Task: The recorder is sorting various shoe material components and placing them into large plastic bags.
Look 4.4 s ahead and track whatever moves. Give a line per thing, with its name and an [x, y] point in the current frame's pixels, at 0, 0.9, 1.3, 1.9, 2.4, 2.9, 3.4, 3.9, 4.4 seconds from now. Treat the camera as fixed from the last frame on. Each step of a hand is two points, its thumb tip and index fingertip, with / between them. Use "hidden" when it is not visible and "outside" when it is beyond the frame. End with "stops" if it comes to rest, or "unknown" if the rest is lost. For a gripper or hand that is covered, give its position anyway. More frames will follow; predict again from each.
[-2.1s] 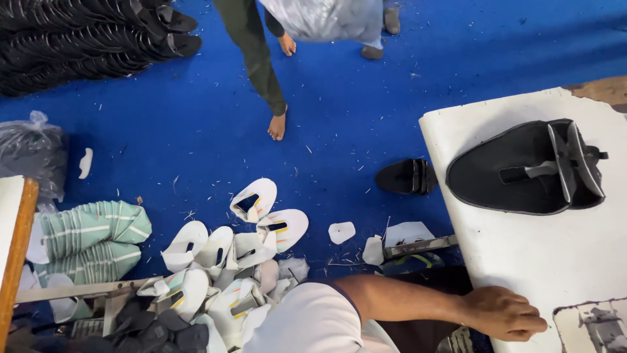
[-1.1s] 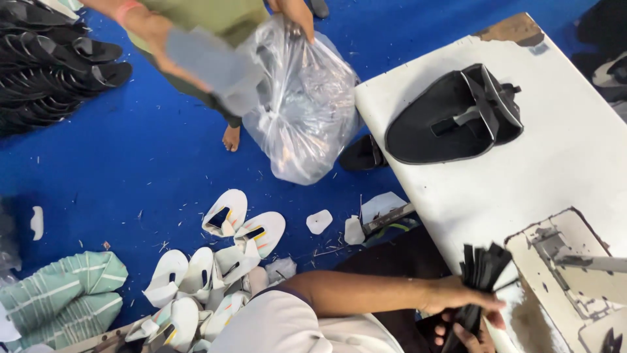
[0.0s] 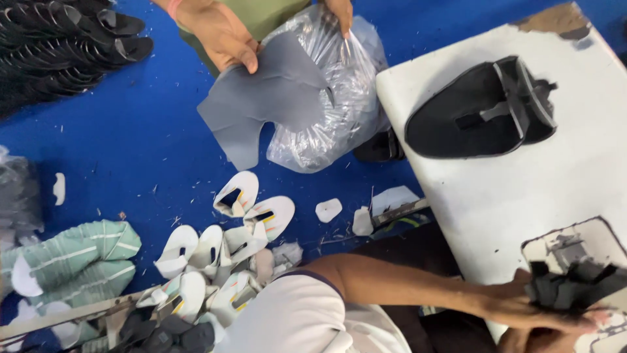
bundle of black fabric strips: [573, 286] [561, 260] [508, 257] [509, 257] [509, 256] [511, 258] [504, 259] [503, 254] [504, 252]
clear plastic bag of grey shoe pieces: [328, 103] [328, 103] [321, 136] [288, 138] [278, 155] [282, 185] [321, 184] [333, 212] [337, 206]
left hand: [578, 327]/[578, 322] [582, 308]/[573, 285] [322, 194]/[296, 204] [242, 183]/[240, 183] [217, 167]/[216, 166] [269, 195]/[258, 203] [289, 201]/[268, 203] [293, 240]/[290, 229] [313, 227]/[297, 219]
right hand: [537, 302]/[586, 297] [546, 295]/[563, 294] [517, 288]/[528, 283] [517, 291]/[528, 284] [519, 293]/[529, 286] [520, 293]/[530, 287] [517, 296]/[524, 285] [514, 292]/[520, 281] [513, 294]/[522, 279]

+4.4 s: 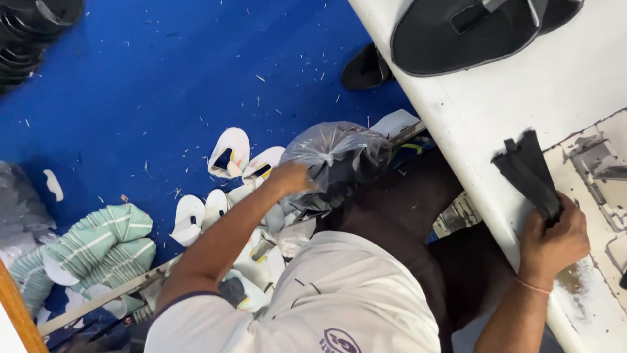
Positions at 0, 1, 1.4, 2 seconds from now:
clear plastic bag of grey shoe pieces: [335, 164] [330, 164] [335, 176] [330, 175]
left hand: [318, 186]/[300, 180] [351, 143]/[349, 136] [363, 163]/[361, 161] [368, 173]/[361, 171]
right hand: [543, 222]/[553, 206] [542, 221]/[553, 210] [544, 223]/[556, 218] [547, 217]/[558, 212]

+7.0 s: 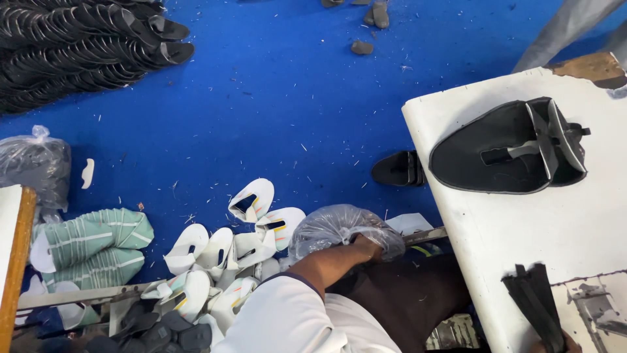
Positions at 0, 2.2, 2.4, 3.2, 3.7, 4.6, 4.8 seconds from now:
bundle of black fabric strips: [537, 307] hidden [528, 311] [504, 299] [520, 313] outside [576, 313]
clear plastic bag of grey shoe pieces: [345, 238] [343, 246] [370, 244] stops
left hand: [382, 260]/[384, 242] [361, 232]/[363, 234] [331, 135]/[309, 108] [525, 348]/[534, 338] [543, 347]/[549, 339] outside [525, 311]/[519, 321]

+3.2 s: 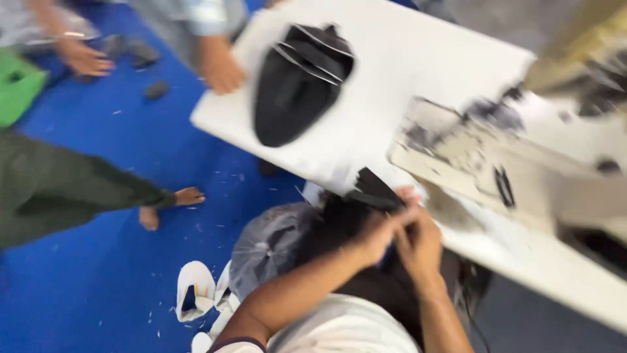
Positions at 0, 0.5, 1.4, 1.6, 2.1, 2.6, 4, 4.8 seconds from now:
bundle of black fabric strips: [382, 193] [393, 195] [429, 208] [413, 165] [356, 120] [188, 84] hidden hidden
clear plastic bag of grey shoe pieces: [271, 250] [271, 250] [271, 250] [271, 250] [271, 250] [271, 250] [270, 235] [277, 231]
left hand: [413, 216]/[417, 199] [415, 209]/[417, 197] [404, 242]/[404, 243] [390, 194]/[395, 202] [364, 110]/[375, 118] [169, 57]/[196, 71] [293, 223]/[290, 225] [280, 246]/[276, 238]
right hand: [401, 226]/[409, 210] [450, 225]/[420, 205] [419, 201]/[411, 204] [433, 166]/[412, 163] [477, 208]/[467, 203] [488, 214]/[476, 209] [357, 218]/[354, 211] [291, 238]/[286, 234]

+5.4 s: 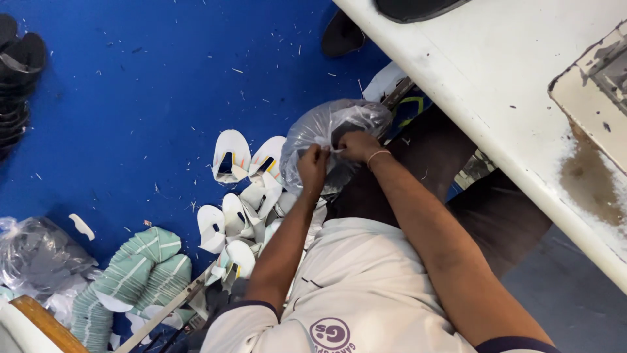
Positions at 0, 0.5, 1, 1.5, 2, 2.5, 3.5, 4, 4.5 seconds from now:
clear plastic bag of grey shoe pieces: [333, 143] [337, 141] [338, 139] [335, 132] [324, 124] [325, 131] stops
left hand: [328, 147]/[323, 155] [333, 159]/[331, 157] [333, 149]/[335, 139] [338, 137]/[337, 133] [327, 129]/[333, 125] [328, 143]/[334, 143] [326, 143]/[321, 144] [325, 142]/[320, 138] [323, 148]/[321, 146]
right hand: [342, 155]/[341, 149] [336, 150]/[331, 139] [338, 137]/[342, 134] [344, 125]/[348, 128] [347, 116]/[349, 120] [338, 144]/[334, 132] [339, 141]/[336, 138] [338, 146]/[336, 142] [338, 141]/[332, 137]

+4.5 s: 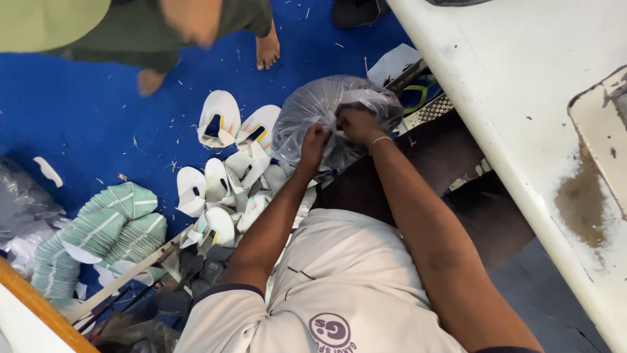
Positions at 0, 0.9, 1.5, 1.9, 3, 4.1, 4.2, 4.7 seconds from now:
left hand: [328, 133]/[326, 132] [332, 137]/[333, 134] [329, 140]/[326, 139] [321, 141]/[323, 148] [323, 151]/[326, 143] [342, 131]/[334, 116] [341, 130]/[332, 118] [343, 131]/[340, 122]
right hand: [344, 128]/[338, 123] [340, 132]/[338, 116] [340, 131]/[340, 126] [343, 141]/[340, 131] [347, 140]/[346, 134] [344, 115]/[348, 120] [346, 113]/[347, 118] [346, 132]/[350, 127]

